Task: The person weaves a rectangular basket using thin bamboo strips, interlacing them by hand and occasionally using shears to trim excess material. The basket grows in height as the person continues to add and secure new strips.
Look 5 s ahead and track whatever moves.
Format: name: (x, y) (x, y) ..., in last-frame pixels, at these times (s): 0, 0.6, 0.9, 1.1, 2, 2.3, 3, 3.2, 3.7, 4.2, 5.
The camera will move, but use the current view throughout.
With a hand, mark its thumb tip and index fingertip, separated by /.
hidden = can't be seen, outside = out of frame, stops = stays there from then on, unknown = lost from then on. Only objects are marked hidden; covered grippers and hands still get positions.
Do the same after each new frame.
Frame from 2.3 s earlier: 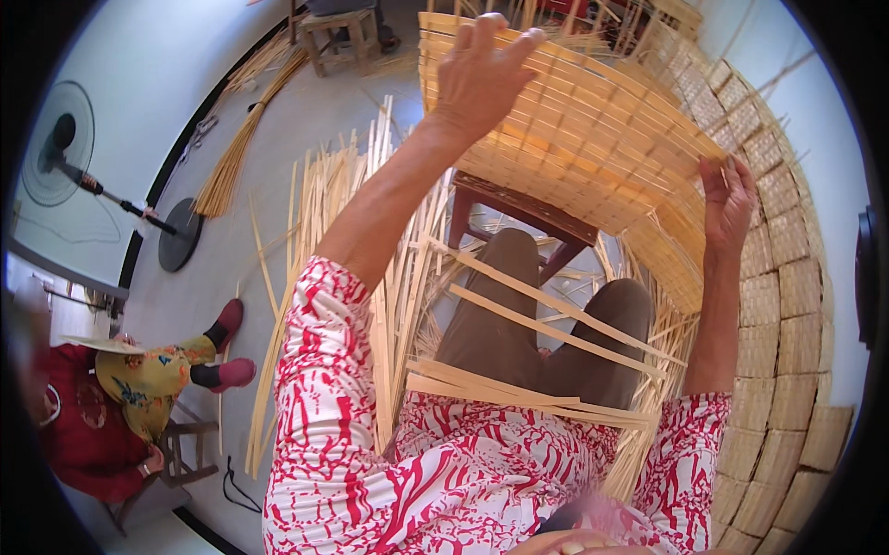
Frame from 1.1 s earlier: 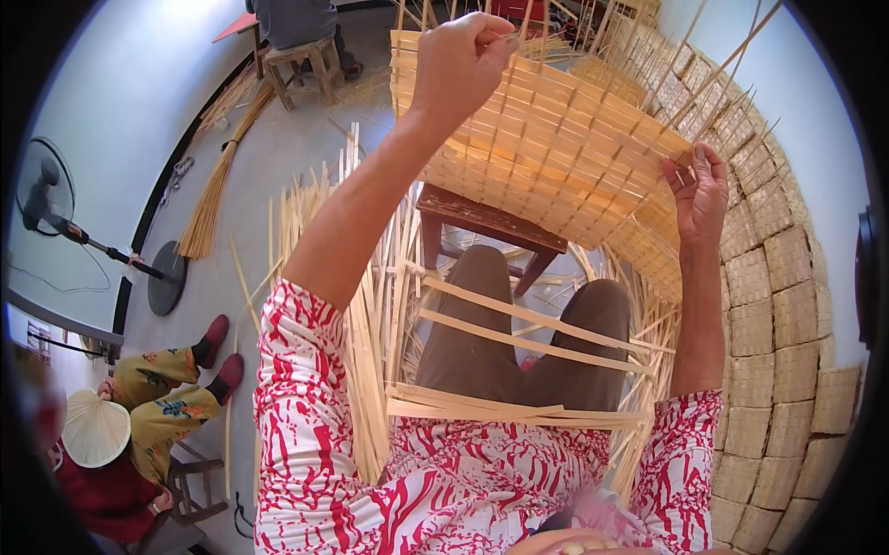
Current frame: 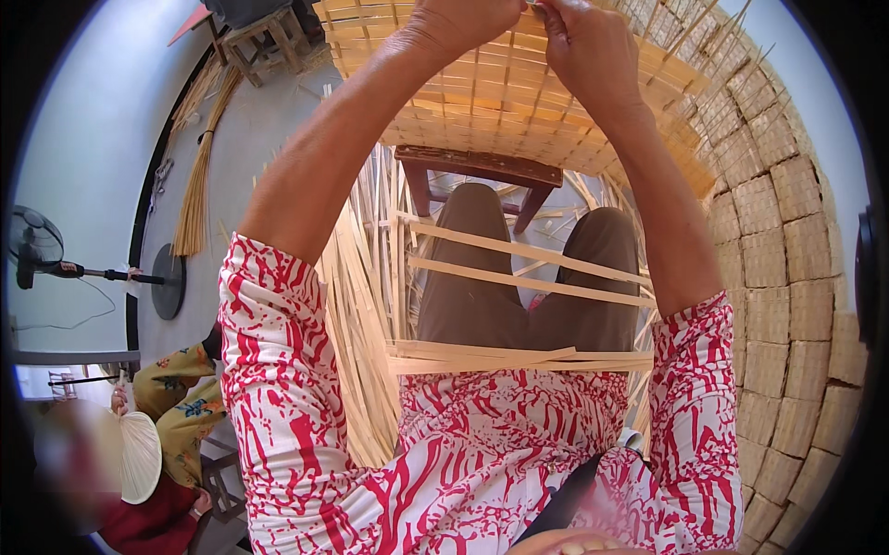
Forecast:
woven bamboo basket: (514, 90) (507, 89) (507, 86) (506, 84) (496, 80) (499, 80) (479, 79) (476, 83) (499, 127) stops
single flat bamboo strip: (532, 253) (532, 253) (532, 253) (532, 253) (532, 253) (532, 253) (532, 253) (532, 253) (532, 253) (532, 253) (561, 257)
left hand: outside outside (473, 17)/outside (480, 16)/(469, 6) outside outside outside outside (337, 29)/(330, 15) (428, 233)/(431, 210) (411, 231)/(415, 214)
right hand: (548, 6)/(546, 7) (544, 16)/(537, 1) (526, 10)/(523, 7) (525, 1)/(523, 11) (526, 6)/(520, 15) (525, 7)/(520, 16) (531, 6)/(527, 17) (533, 8)/(529, 17) (559, 15)/(548, 4) (633, 257)/(627, 247) (659, 275)/(656, 266)

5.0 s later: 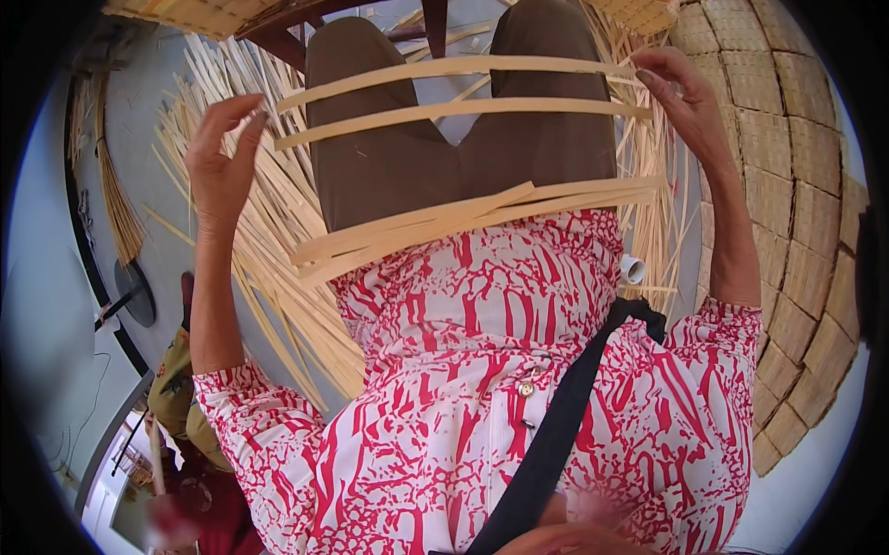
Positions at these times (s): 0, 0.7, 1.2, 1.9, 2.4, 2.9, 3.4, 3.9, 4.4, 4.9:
woven bamboo basket: (201, 14) (201, 14) (201, 14) outside outside outside outside outside outside outside
single flat bamboo strip: (465, 64) (399, 31) outside hidden hidden hidden hidden hidden hidden hidden
left hand: (265, 116)/(262, 94) (193, 97)/(215, 84) unknown
right hand: (638, 77)/(630, 65) (647, 74)/(631, 69) (699, 26)/(687, 19) unknown

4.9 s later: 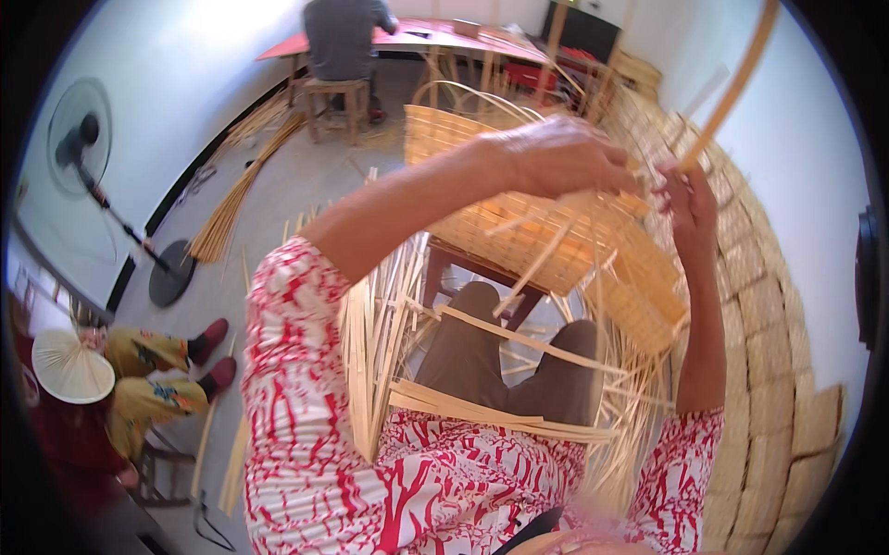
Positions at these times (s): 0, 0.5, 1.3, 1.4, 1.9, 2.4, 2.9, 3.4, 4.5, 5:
woven bamboo basket: (521, 208) (487, 171) (507, 195) (498, 195) (507, 195) (499, 197) (530, 190) (528, 190) (530, 196) (538, 190)
single flat bamboo strip: (736, 83) (520, 110) (557, 126) (552, 124) (545, 131) (540, 134) (546, 128) (569, 138) (559, 135) (547, 138)
left hand: (606, 187)/(630, 190) (587, 214)/(615, 217) outside (468, 12)/outside (512, 149)/(519, 110) (510, 149)/(513, 121) (528, 137)/(539, 115) (549, 120)/(544, 120) (517, 153)/(528, 124) (417, 101)/(418, 93)
right hand: (667, 176)/(659, 174) (654, 184)/(651, 181) (660, 189)/(651, 187) (665, 194)/(656, 190) (672, 201)/(663, 197) (671, 202)/(664, 203) (665, 187)/(655, 179) (665, 188)/(657, 180) (679, 202)/(675, 196) (673, 199)/(665, 194)

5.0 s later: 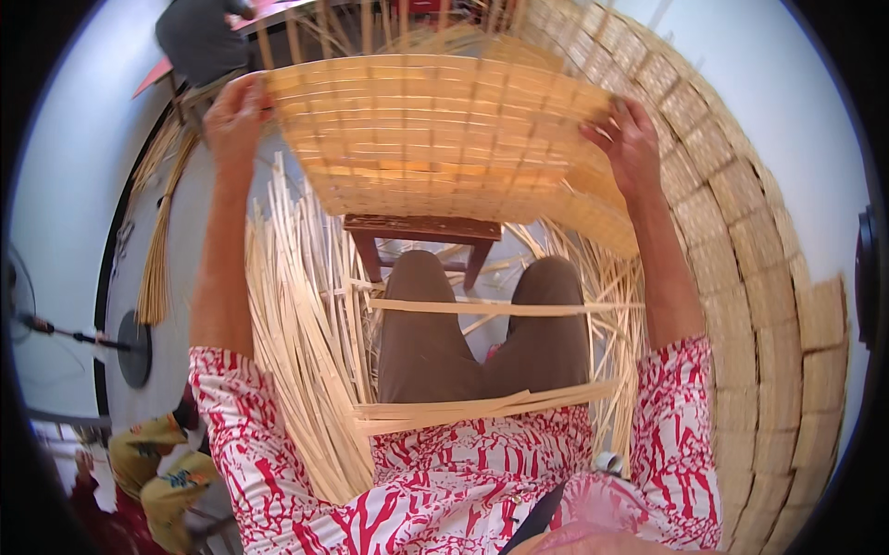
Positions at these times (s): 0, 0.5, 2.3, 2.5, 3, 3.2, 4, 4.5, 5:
woven bamboo basket: (438, 136) (432, 145) (406, 106) stops
small bunch of bamboo strips: (486, 408) (486, 408) (495, 386) (499, 365) (490, 360) (492, 362) (479, 391) stops
left hand: (265, 81)/(267, 70) (247, 91)/(252, 90) (372, 388)/(372, 386) (376, 354)/(380, 364) (371, 344)/(377, 353) (373, 350)/(379, 361) (432, 289)/(442, 247) (550, 367)/(585, 336) (597, 480)/(595, 481)
right hand: (623, 101)/(611, 97) (611, 102)/(600, 92) (620, 363)/(619, 377) (623, 357)/(619, 370) (622, 351)/(614, 357) (626, 349)/(617, 355) (632, 355)/(623, 361) (567, 404)/(563, 408) (568, 395)/(565, 397)

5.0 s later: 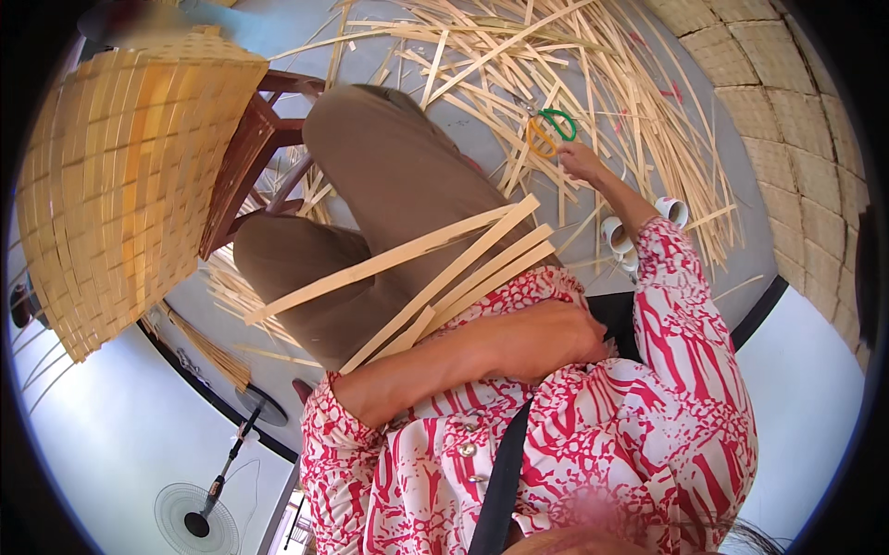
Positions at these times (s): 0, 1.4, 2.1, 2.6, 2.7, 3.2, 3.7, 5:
green and orange handled shears: (547, 126) (555, 28) (124, 313) (245, 59) (294, 36) (229, 62) (210, 60) (216, 70)
left hand: (581, 371)/(585, 362) (583, 368)/(611, 365) (152, 205)/(158, 150) (40, 265)/(28, 259) unknown
right hand: (558, 154)/(558, 155) (573, 70)/(567, 60) (300, 300)/(274, 246) (292, 90)/(287, 67) (304, 64)/(313, 42) (228, 90)/(241, 48) (206, 83)/(225, 37) (217, 84)/(245, 64)

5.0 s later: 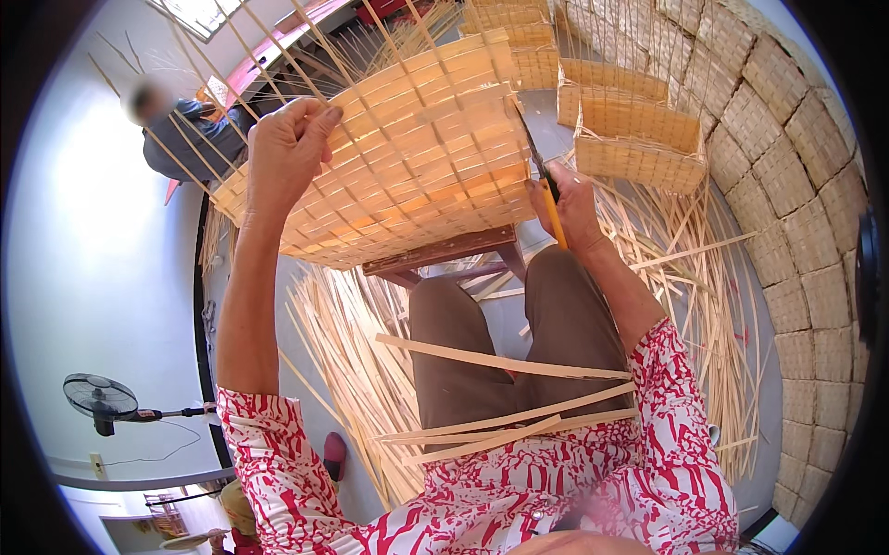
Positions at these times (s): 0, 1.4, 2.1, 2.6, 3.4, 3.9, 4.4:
green and orange handled shears: (545, 180) (547, 179) (555, 187) (562, 191) (549, 172) (549, 163) (543, 161)
left hand: (337, 108)/(334, 116) (337, 114)/(331, 128) (334, 119)/(334, 127) (337, 122)/(334, 133) (336, 112)/(332, 126) (338, 114)/(334, 131) (334, 117)/(330, 134)
right hand: (528, 184)/(550, 189) (534, 192)/(555, 188) (535, 206)/(559, 207) (541, 212)/(565, 209) (525, 189)/(553, 181) (513, 185)/(552, 154) (516, 172)/(553, 151)

